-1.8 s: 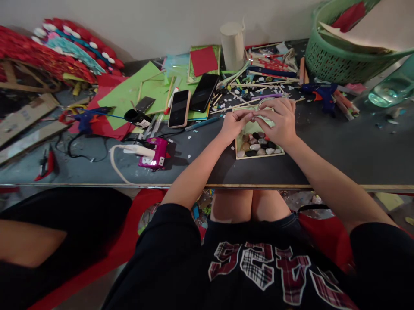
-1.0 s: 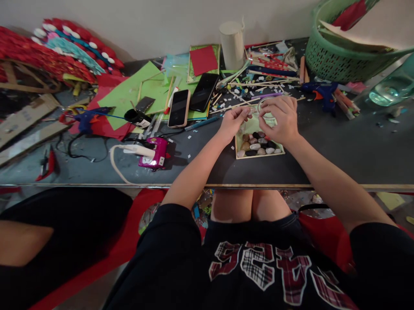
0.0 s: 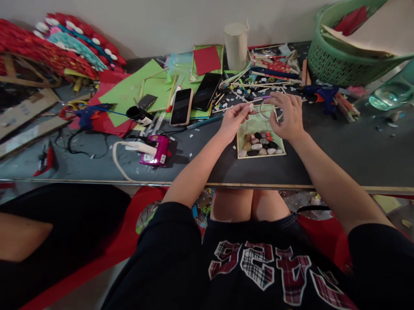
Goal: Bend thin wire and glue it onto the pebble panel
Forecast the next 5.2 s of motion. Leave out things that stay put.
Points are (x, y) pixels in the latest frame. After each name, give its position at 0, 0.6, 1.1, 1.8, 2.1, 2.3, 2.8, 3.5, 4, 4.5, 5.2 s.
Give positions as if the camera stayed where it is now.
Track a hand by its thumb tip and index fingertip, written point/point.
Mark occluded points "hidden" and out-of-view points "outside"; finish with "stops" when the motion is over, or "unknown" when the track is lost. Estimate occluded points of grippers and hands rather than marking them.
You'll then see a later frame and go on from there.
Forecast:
thin white looped wire: (265, 108) (261, 109) (267, 108) (262, 104) (260, 103) (262, 101) (264, 98) (263, 99) (261, 103) (260, 108) (262, 105)
left hand: (250, 105)/(253, 107) (254, 104)/(254, 109) (253, 119)/(254, 119) (252, 117)/(256, 114) (256, 116)/(256, 106) (257, 117)/(257, 112) (257, 116)/(256, 112) (255, 115)/(255, 113) (257, 119)/(255, 121) (259, 122)/(258, 122) (255, 115)/(257, 114)
right hand: (269, 113)/(266, 95) (261, 118)/(252, 104) (262, 116)/(264, 114) (266, 114)/(264, 115) (260, 118)/(257, 116) (260, 117)/(259, 117) (261, 114)/(259, 114) (258, 115)/(254, 116) (260, 121)/(258, 121) (263, 117)/(263, 119) (258, 112)/(257, 112)

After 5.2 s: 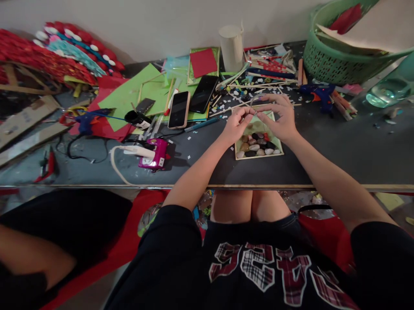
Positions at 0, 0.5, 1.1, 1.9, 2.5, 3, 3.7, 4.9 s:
left hand: (252, 116)/(254, 115) (247, 109)/(258, 112) (252, 127)/(249, 125) (254, 119)/(250, 118) (255, 120)/(250, 118) (253, 119)/(250, 119) (252, 120)/(251, 118) (254, 120)/(257, 116)
right hand: (255, 112)/(254, 112) (259, 109)/(259, 111) (263, 106)/(263, 108) (251, 117)/(254, 119) (251, 117)/(254, 118) (250, 119)/(253, 120) (252, 117)/(256, 111) (254, 119)/(253, 122)

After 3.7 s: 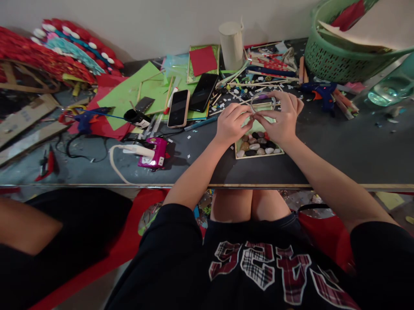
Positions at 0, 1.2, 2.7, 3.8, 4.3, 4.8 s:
right hand: (252, 116)/(256, 110) (254, 118)/(253, 121) (257, 116)/(255, 115) stops

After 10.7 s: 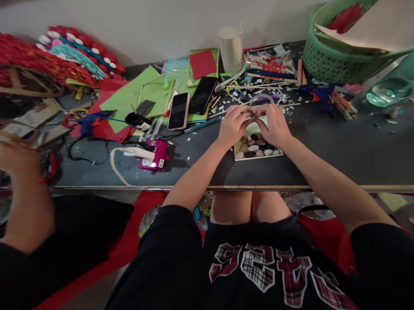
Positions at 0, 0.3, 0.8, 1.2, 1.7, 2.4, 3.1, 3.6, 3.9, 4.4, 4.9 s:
right hand: (255, 120)/(254, 117) (256, 120)/(254, 118) (256, 120)/(255, 118) (256, 119)/(255, 119) (255, 120)/(256, 116) (255, 116)/(260, 104) (254, 117)/(260, 109) (255, 118)/(258, 111) (255, 120)/(258, 112) (253, 116)/(255, 127) (255, 116)/(256, 130)

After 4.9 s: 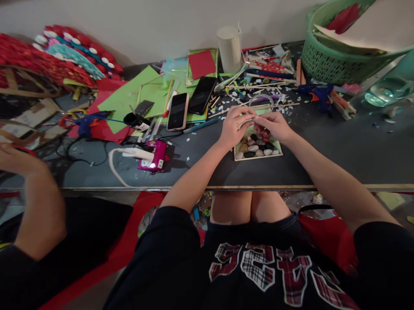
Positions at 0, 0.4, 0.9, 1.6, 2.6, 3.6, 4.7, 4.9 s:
left hand: (254, 120)/(256, 118) (251, 117)/(254, 112) (251, 119)/(249, 108) (251, 121)/(244, 115) stops
right hand: (255, 116)/(255, 130) (254, 116)/(252, 125) (254, 116)/(249, 118) (254, 116)/(248, 119) (254, 119)/(250, 117) (252, 118)/(247, 114) (252, 120)/(248, 118) (252, 120)/(247, 119)

